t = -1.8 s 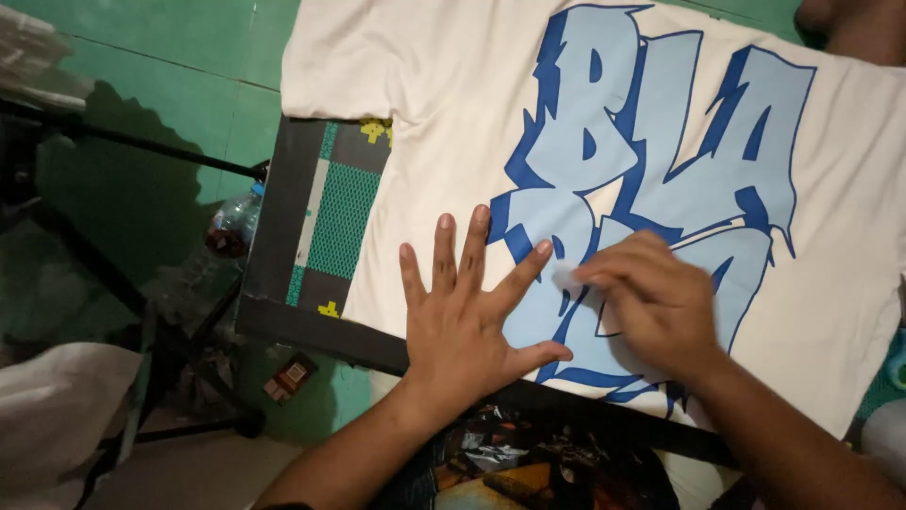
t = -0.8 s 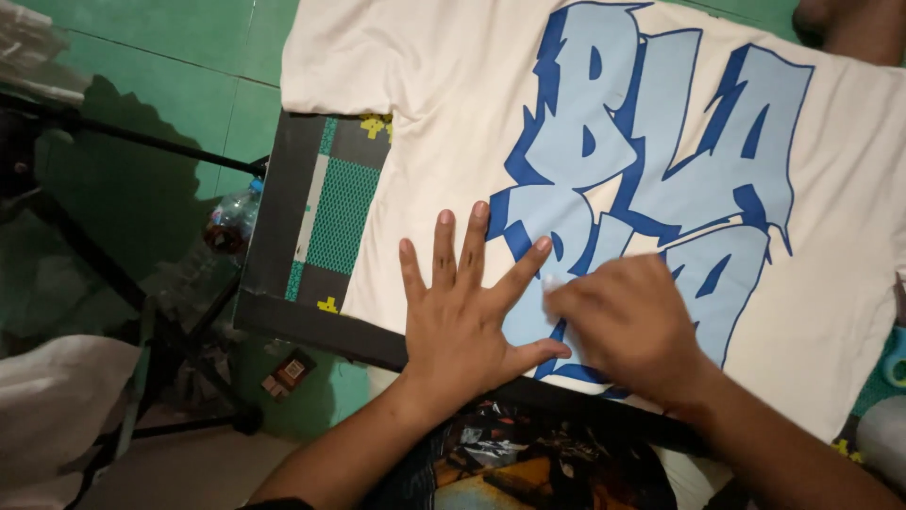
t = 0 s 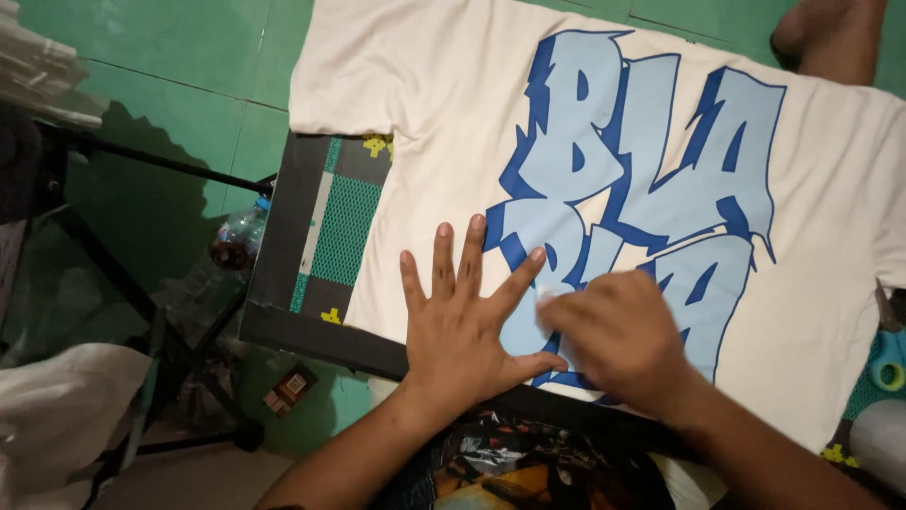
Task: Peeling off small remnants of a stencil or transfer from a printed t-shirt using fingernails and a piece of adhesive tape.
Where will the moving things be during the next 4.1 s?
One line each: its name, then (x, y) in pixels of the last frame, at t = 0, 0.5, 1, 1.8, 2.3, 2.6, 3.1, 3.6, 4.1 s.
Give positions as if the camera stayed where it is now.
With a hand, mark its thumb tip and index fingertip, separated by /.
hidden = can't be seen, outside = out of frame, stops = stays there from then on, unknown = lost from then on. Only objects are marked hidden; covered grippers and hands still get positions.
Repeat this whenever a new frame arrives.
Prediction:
small piece of clear adhesive tape: (545, 297) (575, 265) (549, 299) (548, 303) (582, 274) (550, 305) (578, 276) (563, 297) (561, 313)
left hand: (570, 365)/(538, 252) (565, 364)/(537, 248) (566, 349)/(539, 247) (565, 353)/(539, 246) (569, 367)/(541, 247) (565, 350)/(543, 246) (568, 368)/(539, 248) (573, 365)/(539, 245) (553, 351)/(544, 284)
right hand: (547, 328)/(543, 309) (599, 268)/(585, 261) (543, 333)/(538, 308) (546, 338)/(539, 315) (606, 281)/(596, 280) (541, 338)/(543, 317) (609, 301)/(588, 290) (594, 305)/(569, 304) (598, 308)/(571, 307)

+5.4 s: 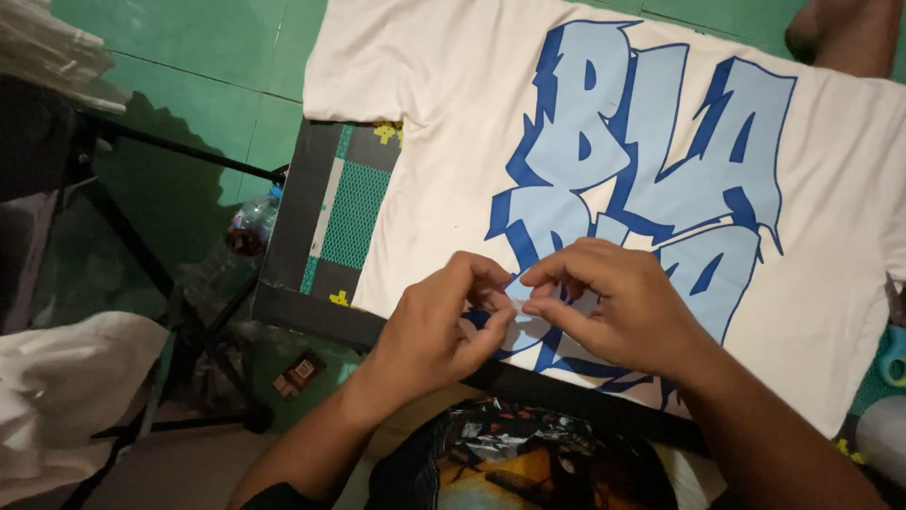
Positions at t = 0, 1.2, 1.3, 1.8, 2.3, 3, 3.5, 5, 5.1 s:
small piece of clear adhesive tape: (518, 293) (526, 270) (526, 270) (527, 280) (530, 267) (532, 271) (535, 265) (526, 279) (526, 278)
left hand: (503, 316)/(501, 281) (510, 279)/(510, 279) (510, 276)/(510, 276) (515, 291)/(513, 289) (503, 270)/(512, 273) (509, 276)/(512, 276) (535, 326)/(530, 238) (551, 328)/(539, 219) (550, 329)/(537, 221)
right hand: (533, 310)/(529, 283) (557, 253)/(537, 255) (560, 256)/(537, 254) (551, 286)/(534, 275) (553, 269)/(540, 258) (554, 274)/(541, 263) (553, 288)/(544, 269) (522, 311)/(519, 289) (522, 313)/(521, 289)

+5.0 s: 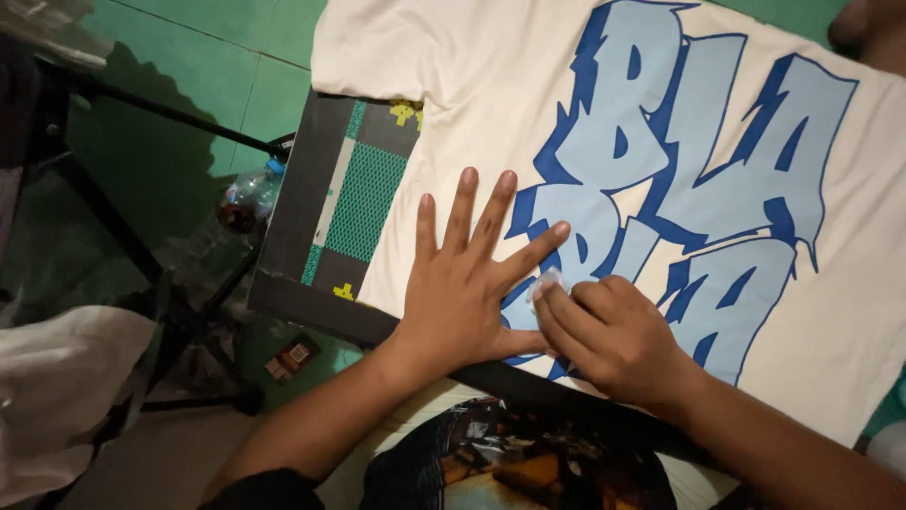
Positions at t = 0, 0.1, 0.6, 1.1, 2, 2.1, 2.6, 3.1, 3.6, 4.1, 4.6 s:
small piece of clear adhesive tape: (545, 285) (545, 283) (549, 279) (560, 280) (540, 289) (542, 285) (686, 231) (708, 302) (713, 317) (648, 322) (576, 299)
left hand: (568, 338)/(565, 222) (569, 339)/(562, 225) (559, 326)/(548, 230) (560, 338)/(547, 230) (555, 337)/(539, 227) (556, 338)/(539, 226) (559, 346)/(541, 228) (534, 361)/(534, 291) (558, 327)/(548, 320) (615, 347)/(597, 242) (611, 340)/(587, 230)
right hand: (539, 319)/(538, 295) (539, 320)/(539, 295) (545, 317)/(544, 294) (591, 290)/(573, 280) (542, 319)/(537, 294) (530, 314)/(538, 294) (712, 229)/(700, 228) (726, 310)/(719, 306) (732, 319)/(729, 320) (651, 345)/(657, 330) (573, 331)/(570, 304)

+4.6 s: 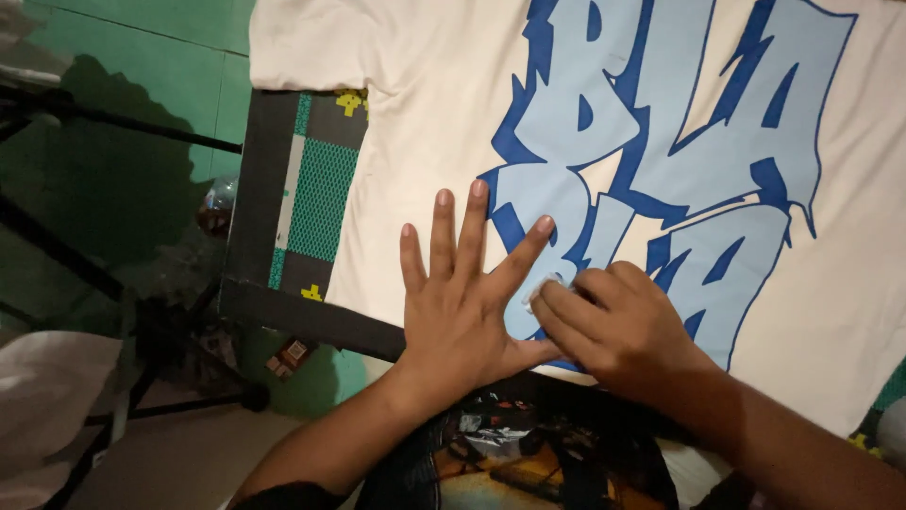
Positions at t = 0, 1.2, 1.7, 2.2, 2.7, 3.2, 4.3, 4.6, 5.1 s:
small piece of clear adhesive tape: (542, 290) (586, 321) (635, 285) (587, 318) (619, 298) (592, 321) (587, 322) (613, 307) (589, 323)
left hand: (579, 332)/(545, 218) (596, 372)/(582, 253) (599, 383)/(584, 255) (608, 372)/(606, 255) (609, 388)/(605, 256) (606, 365)/(610, 257) (607, 358)/(608, 250) (604, 390)/(605, 257) (606, 365)/(608, 255)
right hand: (540, 324)/(535, 297) (581, 351)/(579, 332) (668, 293)/(656, 282) (587, 350)/(580, 332) (666, 307)/(632, 303) (591, 363)/(585, 339) (593, 362)/(580, 333) (643, 314)/(623, 305) (586, 360)/(579, 334)

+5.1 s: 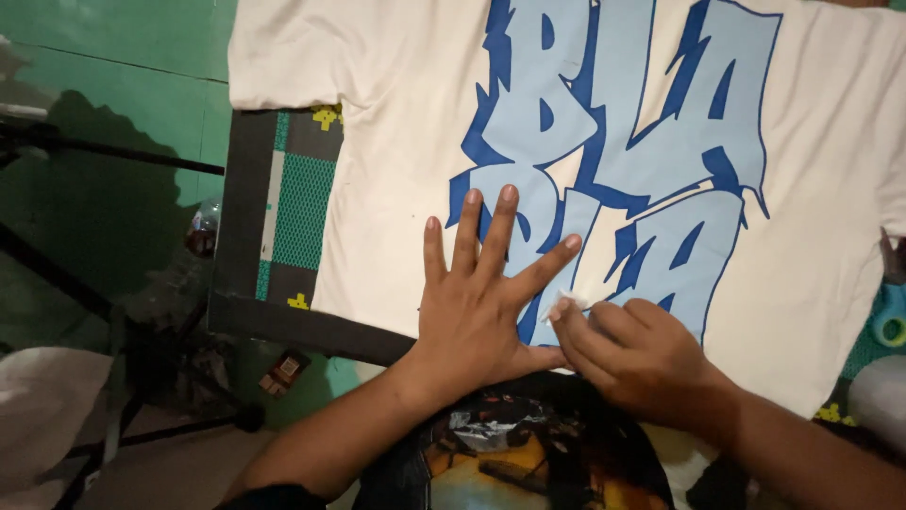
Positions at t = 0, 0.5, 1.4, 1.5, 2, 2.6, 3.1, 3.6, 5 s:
small piece of clear adhesive tape: (568, 305) (589, 293) (634, 259) (657, 263) (683, 308) (615, 317) (621, 321) (619, 322) (637, 286)
left hand: (585, 342)/(576, 236) (582, 369)/(573, 238) (584, 377)/(575, 242) (573, 390)/(584, 275) (576, 351)/(547, 336) (610, 362)/(632, 248) (631, 361)/(661, 251) (622, 380)/(659, 247) (623, 295)/(627, 278)
right hand: (568, 341)/(558, 316) (619, 297)/(595, 293) (652, 267)/(646, 252) (676, 270)/(669, 257) (701, 319)/(699, 313) (623, 353)/(615, 322) (626, 350)/(617, 331) (633, 341)/(625, 323) (670, 312)/(641, 286)

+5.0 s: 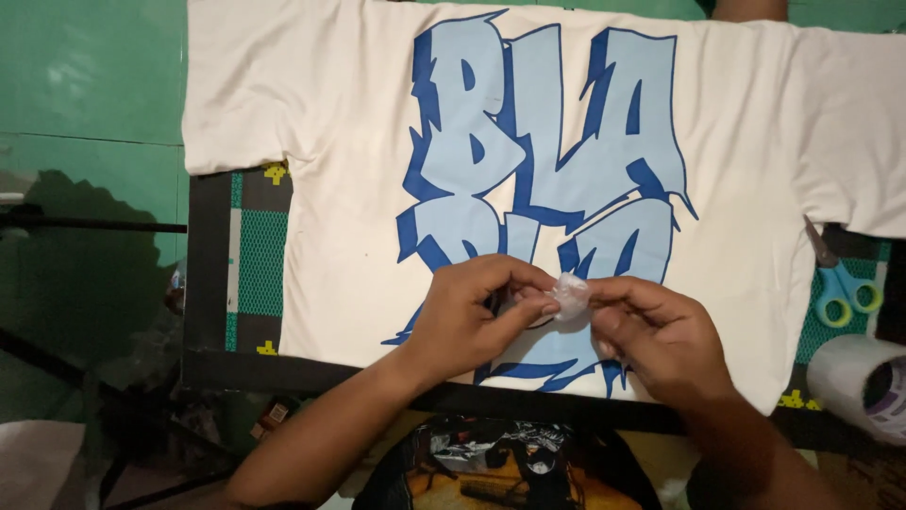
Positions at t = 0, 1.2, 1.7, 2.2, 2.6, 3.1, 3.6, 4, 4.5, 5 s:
small piece of clear adhesive tape: (569, 295) (556, 299) (559, 297) (551, 286) (552, 284) (547, 288) (484, 320) (449, 322) (463, 327) (527, 324)
left hand: (550, 304)/(552, 289) (538, 302)/(541, 291) (535, 292)/(538, 291) (537, 293)/(530, 257) (539, 305)/(533, 272) (520, 287)/(521, 284) (450, 327)/(455, 325) (413, 332)/(415, 325) (419, 335)/(418, 334) (506, 326)/(501, 330)
right hand: (607, 316)/(581, 294) (575, 285)/(567, 283) (569, 316)/(570, 263) (577, 293)/(570, 281) (569, 289)/(566, 278) (561, 297)/(560, 274) (514, 323)/(510, 306) (479, 322)/(482, 306) (500, 320)/(494, 298) (558, 347)/(548, 347)

